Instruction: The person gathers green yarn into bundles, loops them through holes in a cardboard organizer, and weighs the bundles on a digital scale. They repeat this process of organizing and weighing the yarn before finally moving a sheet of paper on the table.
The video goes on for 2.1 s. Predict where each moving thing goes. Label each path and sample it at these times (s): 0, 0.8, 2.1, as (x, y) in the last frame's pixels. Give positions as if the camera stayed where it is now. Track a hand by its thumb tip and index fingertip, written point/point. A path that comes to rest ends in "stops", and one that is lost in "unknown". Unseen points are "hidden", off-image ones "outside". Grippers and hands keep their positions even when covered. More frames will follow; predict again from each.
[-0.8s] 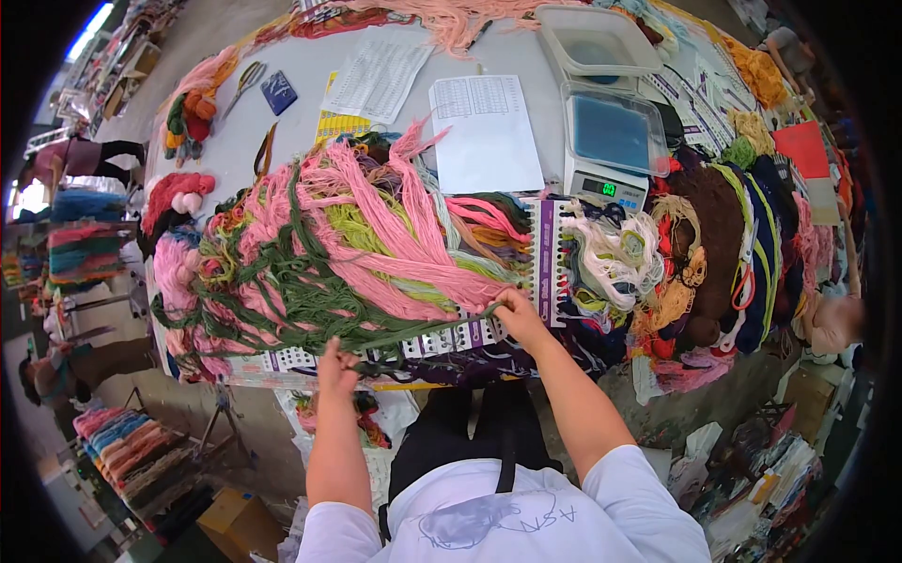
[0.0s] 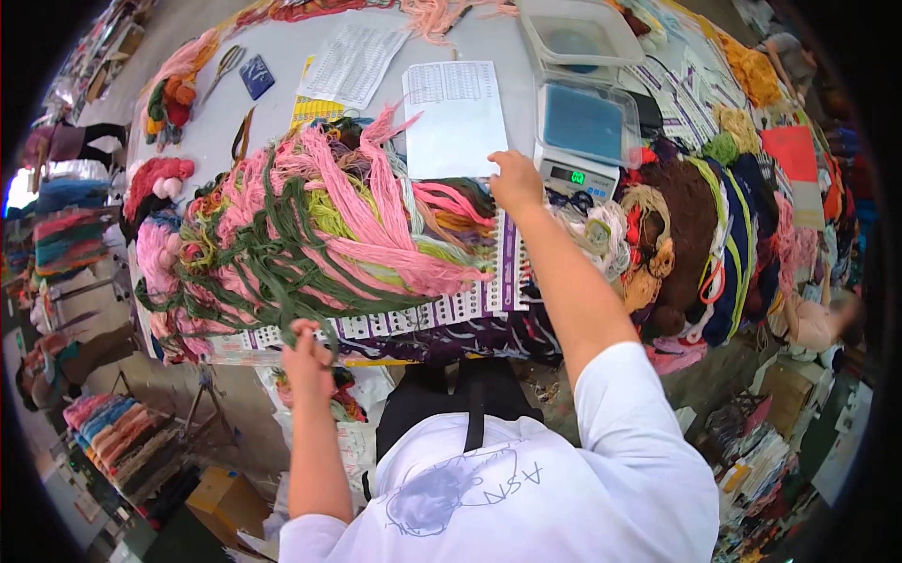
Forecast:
white printed paper sheets: (454, 120) (448, 99) (432, 100)
dark green yarn bundle: (282, 274) (291, 253) (288, 254)
left hand: (303, 328)/(301, 323) (354, 302)/(355, 295) (362, 294)/(366, 290)
right hand: (495, 176)/(491, 166) (475, 130)/(490, 133) (440, 29)/(441, 27)

